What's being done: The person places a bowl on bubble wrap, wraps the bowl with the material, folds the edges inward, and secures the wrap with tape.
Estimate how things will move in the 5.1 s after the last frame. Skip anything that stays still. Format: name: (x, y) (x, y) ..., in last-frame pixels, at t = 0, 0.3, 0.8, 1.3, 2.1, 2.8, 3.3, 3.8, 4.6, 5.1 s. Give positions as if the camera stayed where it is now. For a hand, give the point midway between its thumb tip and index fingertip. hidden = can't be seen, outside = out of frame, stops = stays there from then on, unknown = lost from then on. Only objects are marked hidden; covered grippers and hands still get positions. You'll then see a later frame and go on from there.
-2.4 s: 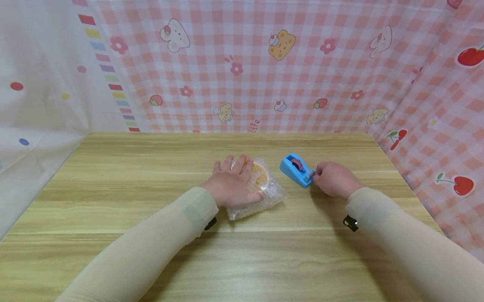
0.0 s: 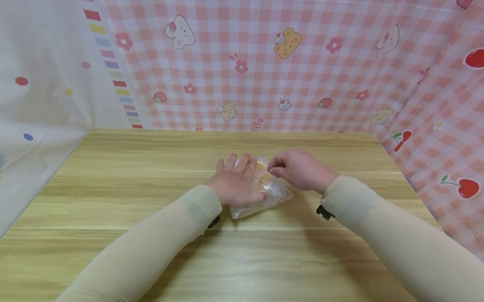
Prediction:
right hand: (267, 171) (264, 170) (257, 168) (259, 172) (260, 176) (264, 177) (264, 177) (265, 175) (266, 167) (268, 168)

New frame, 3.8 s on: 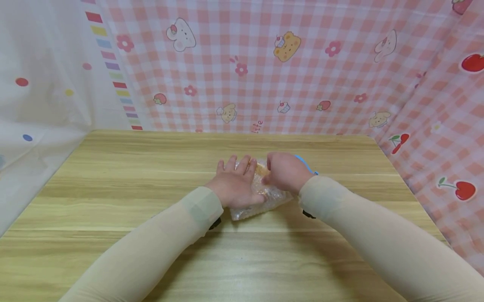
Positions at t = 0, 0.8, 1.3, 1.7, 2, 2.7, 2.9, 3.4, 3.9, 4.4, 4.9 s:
right hand: (265, 176) (266, 169) (267, 169) (268, 165) (270, 164) (275, 160) (276, 161) (274, 163) stops

